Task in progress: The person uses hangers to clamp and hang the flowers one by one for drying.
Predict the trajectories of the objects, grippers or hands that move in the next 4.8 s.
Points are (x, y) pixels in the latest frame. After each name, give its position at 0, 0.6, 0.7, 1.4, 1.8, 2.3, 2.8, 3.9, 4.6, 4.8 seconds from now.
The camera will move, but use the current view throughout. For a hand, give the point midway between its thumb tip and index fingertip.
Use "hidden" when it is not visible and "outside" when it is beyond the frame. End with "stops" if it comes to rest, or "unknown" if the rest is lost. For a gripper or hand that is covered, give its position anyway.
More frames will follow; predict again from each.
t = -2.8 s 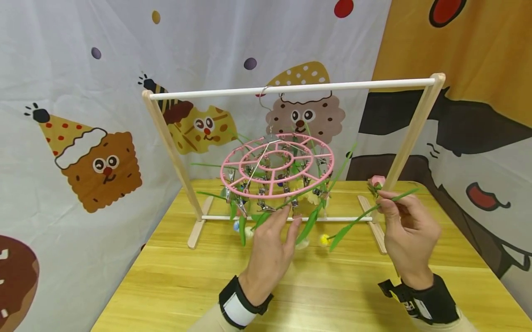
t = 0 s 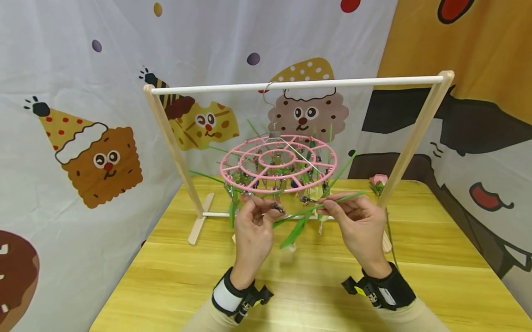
small yellow tulip with green stem: (299, 214) (297, 215) (297, 215) (295, 217) (291, 217) (282, 216) (275, 215) (260, 210) stops
left hand: (278, 207) (279, 209) (279, 208) (280, 207) (280, 210) (274, 209) (266, 208) (250, 212) (260, 237) (273, 236)
right hand: (332, 203) (331, 203) (331, 204) (327, 207) (326, 210) (331, 212) (355, 214) (396, 256) (394, 241) (386, 238)

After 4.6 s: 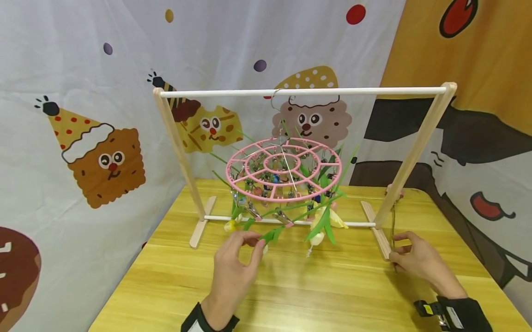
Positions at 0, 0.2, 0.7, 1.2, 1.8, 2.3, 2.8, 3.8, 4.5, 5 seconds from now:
pink rose with long stem: (393, 224) (394, 220) (398, 212) (406, 211) (404, 215) (392, 230) (376, 237) (347, 241) (319, 232) (316, 228)
left hand: (264, 240) (278, 239) (293, 209) (287, 209) (268, 212) (290, 234) (298, 218) (296, 215) (287, 216) (281, 216)
right hand: (396, 248) (388, 244) (386, 231) (392, 217) (387, 204) (385, 194) (378, 196) (369, 205) (354, 205) (349, 205)

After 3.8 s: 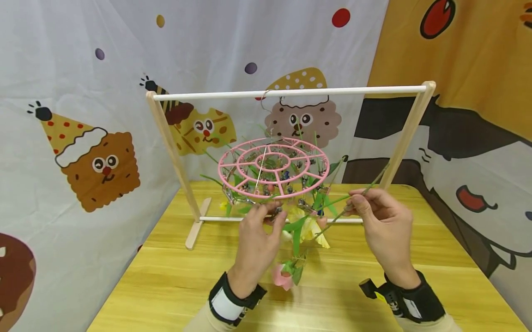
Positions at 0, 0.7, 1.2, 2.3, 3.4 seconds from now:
pink rose with long stem: (326, 228) (305, 220) (301, 219) (294, 220) (290, 216)
left hand: (287, 211) (279, 213) (273, 213) (280, 213) (272, 221)
right hand: (356, 199) (342, 200) (338, 200) (333, 205) (332, 205)

